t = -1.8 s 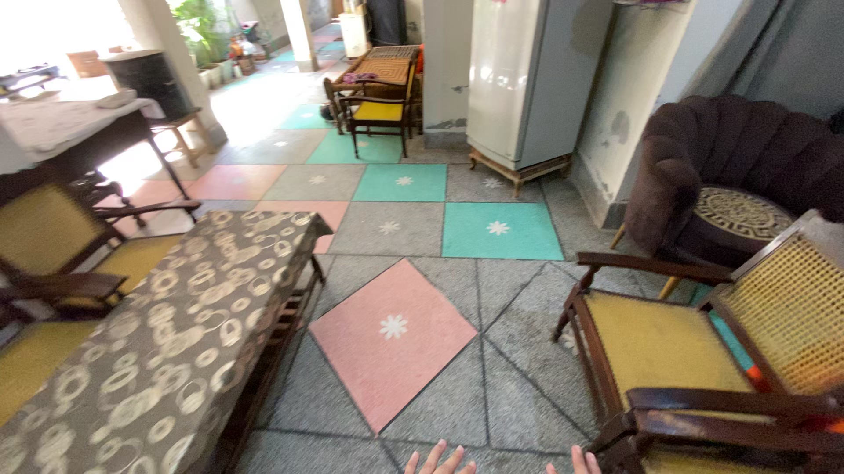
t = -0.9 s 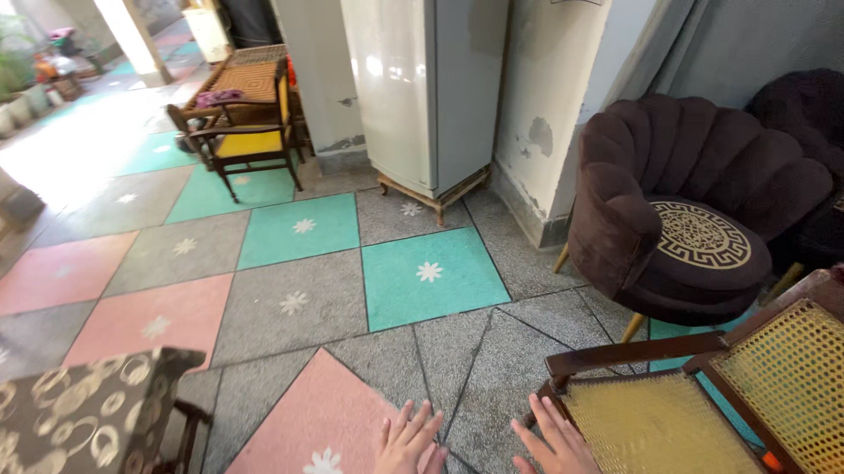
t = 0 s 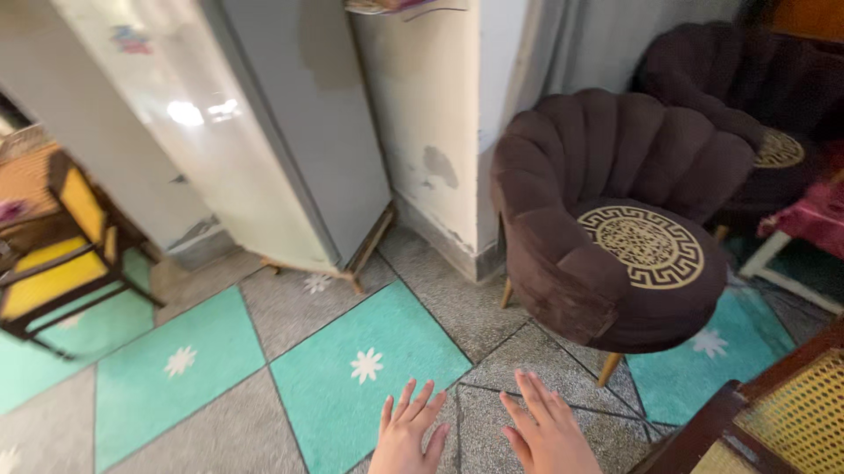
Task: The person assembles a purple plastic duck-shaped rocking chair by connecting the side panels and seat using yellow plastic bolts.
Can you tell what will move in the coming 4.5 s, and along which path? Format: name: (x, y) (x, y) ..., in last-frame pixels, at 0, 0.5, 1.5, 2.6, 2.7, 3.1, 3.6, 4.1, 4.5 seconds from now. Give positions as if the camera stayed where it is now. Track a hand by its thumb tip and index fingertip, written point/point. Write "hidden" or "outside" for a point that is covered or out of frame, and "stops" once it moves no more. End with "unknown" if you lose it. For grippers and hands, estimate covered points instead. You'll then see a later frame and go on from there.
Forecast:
left hand: (444, 431)/(440, 393) (459, 299)/(470, 279) (625, 302)/(646, 297) outside outside outside outside outside outside
right hand: (508, 430)/(503, 395) (502, 322)/(514, 299) (648, 336)/(678, 324) outside outside outside outside outside outside

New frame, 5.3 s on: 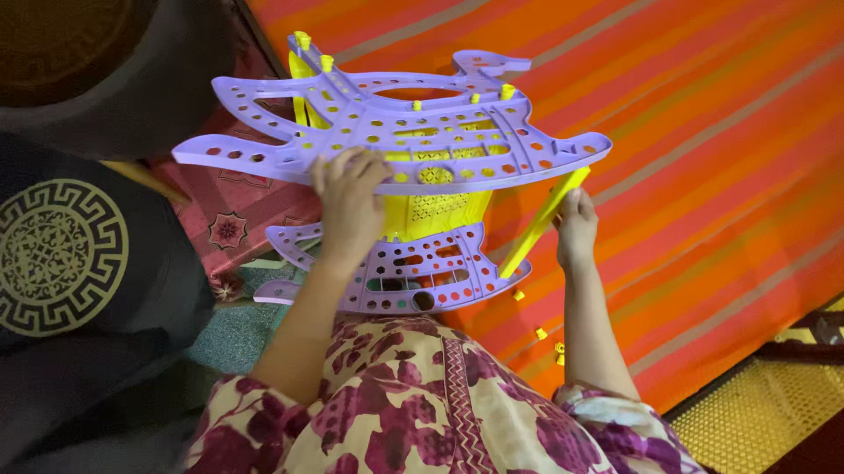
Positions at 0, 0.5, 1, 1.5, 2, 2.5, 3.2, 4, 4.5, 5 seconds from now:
purple and yellow duck rocking chair: (402, 165) (394, 170) (390, 186) (371, 203) (368, 199) (387, 189) (385, 185) (375, 195) (373, 200) (375, 202)
yellow plastic crossbar: (543, 221) (537, 228) (527, 254) hidden hidden hidden hidden hidden hidden hidden
yellow plastic cap nut: (541, 333) (541, 333) (541, 333) (546, 324) (550, 316) hidden hidden (581, 247) (567, 250) (559, 254)
left hand: (371, 195)/(389, 175) (343, 233)/(359, 211) (456, 274)/(430, 253) (542, 261)/(551, 208) (540, 258)/(550, 208) (551, 261)/(545, 220) (547, 260)/(543, 219) (544, 269)/(541, 227) (549, 276)/(542, 233) (547, 276)/(540, 235)
right hand: (574, 194)/(559, 189) (567, 199)/(556, 194) (555, 228)/(553, 213) (552, 255)/(548, 247) (542, 317)/(541, 314) (489, 275)/(494, 255) (494, 283)/(504, 267) (562, 251)/(570, 236) (552, 261)/(554, 245) (542, 237)/(561, 259)

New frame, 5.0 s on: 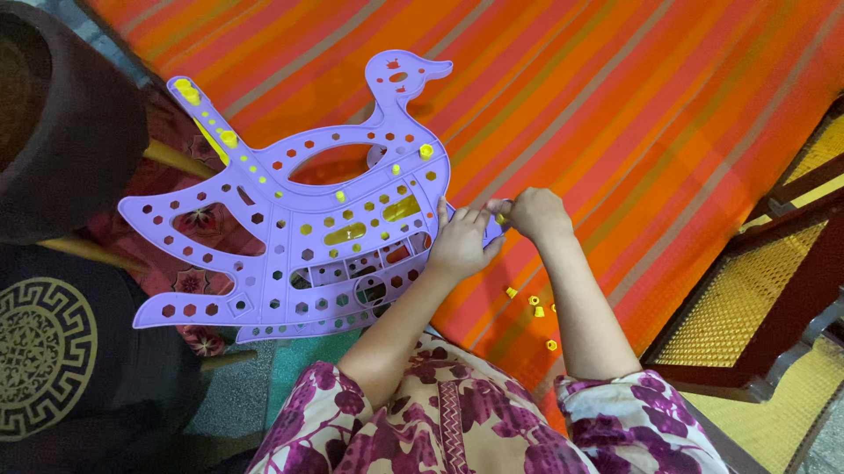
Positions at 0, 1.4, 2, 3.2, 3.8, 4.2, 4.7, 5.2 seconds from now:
purple and yellow duck rocking chair: (323, 213) (416, 136) (411, 145) (331, 220) (342, 217) (345, 215) (347, 213) (355, 218)
yellow plastic cap nut: (501, 216) (527, 211) (531, 224) hidden hidden (511, 223) (524, 217) (542, 218)
left hand: (500, 241)/(485, 204) (507, 226)/(491, 189) (501, 235)/(484, 202) (503, 251)/(492, 208) (504, 249)/(491, 218) (509, 247)/(491, 213) (511, 247)/(496, 208) (495, 271)/(492, 215)
right hand: (487, 205)/(513, 222) (511, 216)/(509, 203) (498, 212)/(522, 207) (504, 223)/(517, 213) (506, 211)/(519, 217) (511, 223)/(515, 209) (511, 212)/(528, 214) (573, 204)/(576, 193)

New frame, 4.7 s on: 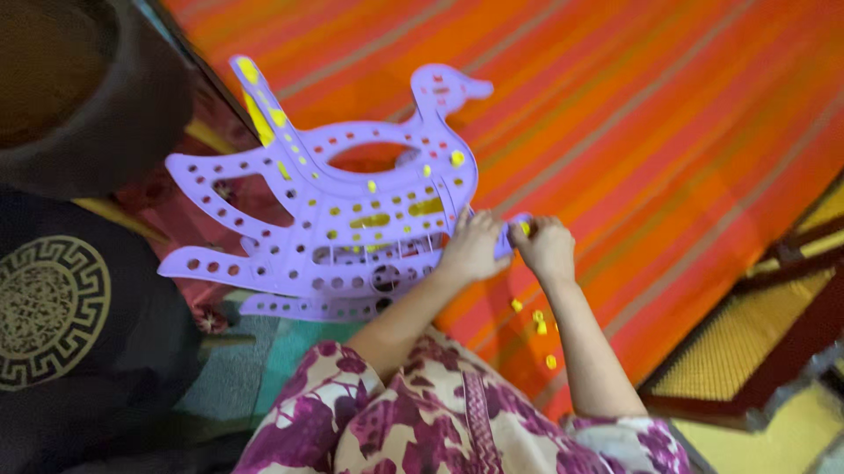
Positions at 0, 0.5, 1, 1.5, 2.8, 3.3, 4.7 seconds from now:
purple and yellow duck rocking chair: (353, 208) (361, 212) (371, 214) (372, 212) (356, 220) stops
yellow plastic cap nut: (525, 228) (543, 229) (543, 229) (543, 229) (508, 250) stops
left hand: (509, 260)/(499, 221) (491, 282)/(495, 227) (478, 286)/(498, 234) (492, 259)/(510, 213) (476, 270)/(500, 243) stops
right hand: (513, 227)/(529, 231) (574, 226)/(578, 216) (556, 230)/(538, 220) (533, 235)/(551, 195) (518, 255)/(522, 235) (521, 251)/(525, 238) (515, 241)/(531, 248)

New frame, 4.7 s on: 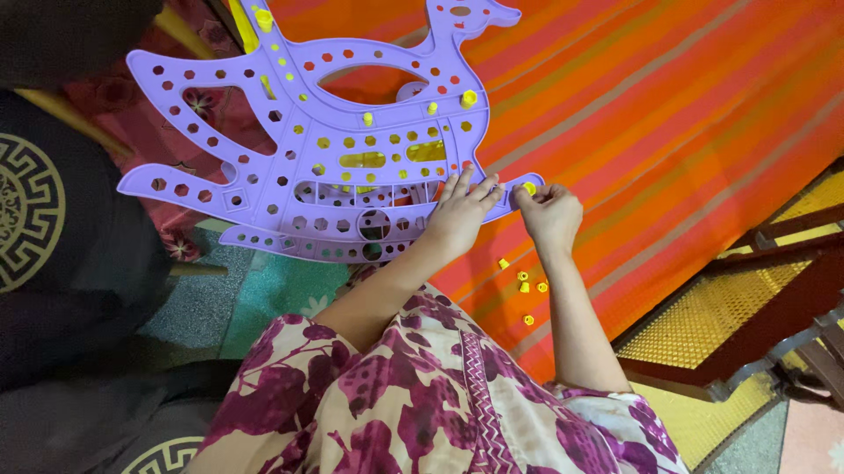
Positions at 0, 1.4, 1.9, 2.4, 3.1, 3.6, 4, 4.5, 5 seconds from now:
purple and yellow duck rocking chair: (350, 142) (372, 100) (378, 28) (439, 53) (445, 62) (405, 70) (390, 107) stops
yellow plastic crossbar: hidden (521, 138) (547, 26) hidden hidden outside hidden hidden hidden
yellow plastic cap nut: (529, 190) (549, 58) hidden hidden hidden hidden hidden hidden hidden
yellow plastic cap nut: (529, 320) (529, 320) (529, 320) (529, 320) (529, 320) (529, 320) (529, 320) (521, 328) (514, 337)
left hand: (467, 214)/(500, 186) (296, 213)/(258, 231) (337, 133)/(330, 118) (335, 124)/(329, 123) (336, 140)/(334, 126) (331, 171)/(321, 168) (363, 192)/(359, 185) (462, 248)/(462, 246) (471, 296)/(472, 285)
right hand: (519, 189)/(535, 199) (492, 88)/(496, 76) (404, 153)/(423, 90) (538, 0)/outside (467, 27)/outside (461, 172)/(467, 150) (521, 239)/(525, 226) (524, 311)/(524, 306) (511, 333)/(524, 335)

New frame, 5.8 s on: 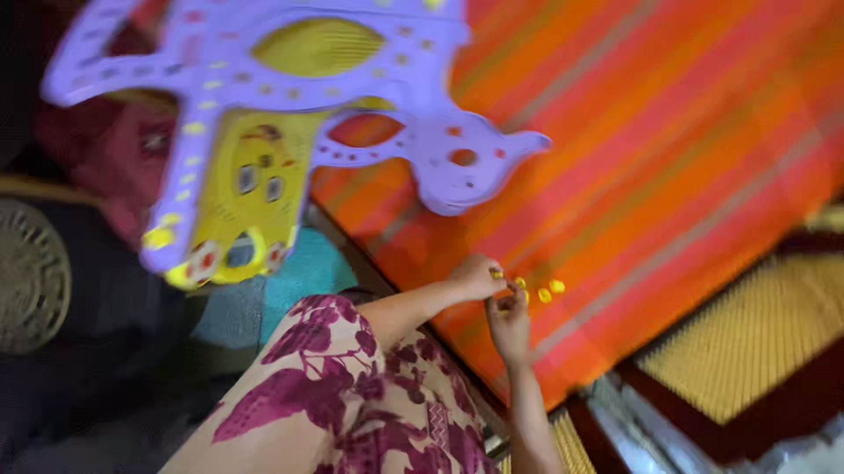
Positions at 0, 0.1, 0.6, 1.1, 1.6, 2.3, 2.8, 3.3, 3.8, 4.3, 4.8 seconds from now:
purple and yellow duck rocking chair: (297, 92) (297, 92) (297, 92) (305, 123) (311, 109) (320, 116) (318, 119) (323, 115) (321, 117) stops
yellow plastic cap nut: (512, 295) (495, 287) (302, 332) hidden hidden hidden hidden hidden hidden hidden hidden
yellow plastic cap nut: (497, 274) (484, 267) (335, 278) (203, 269) (189, 275) (210, 259) (233, 248) (253, 239) (210, 267) (201, 272) (181, 284)
left hand: (505, 282)/(500, 275) (493, 274)/(488, 269) (351, 268)/(339, 249) (223, 292)/(149, 269) (239, 289)/(207, 255) (246, 291)/(218, 257) (244, 293)/(211, 262) (253, 293)/(219, 260) (248, 293)/(215, 261) stops
right hand: (493, 298)/(505, 284) (479, 287)/(493, 270) (341, 285)/(328, 265) (222, 275)/(205, 247) (219, 274)/(189, 261) (228, 266)/(232, 243) (223, 238)/(264, 224) (236, 224)/(272, 208) (205, 253)/(214, 241) (216, 274)/(216, 254) (203, 280)/(187, 267)

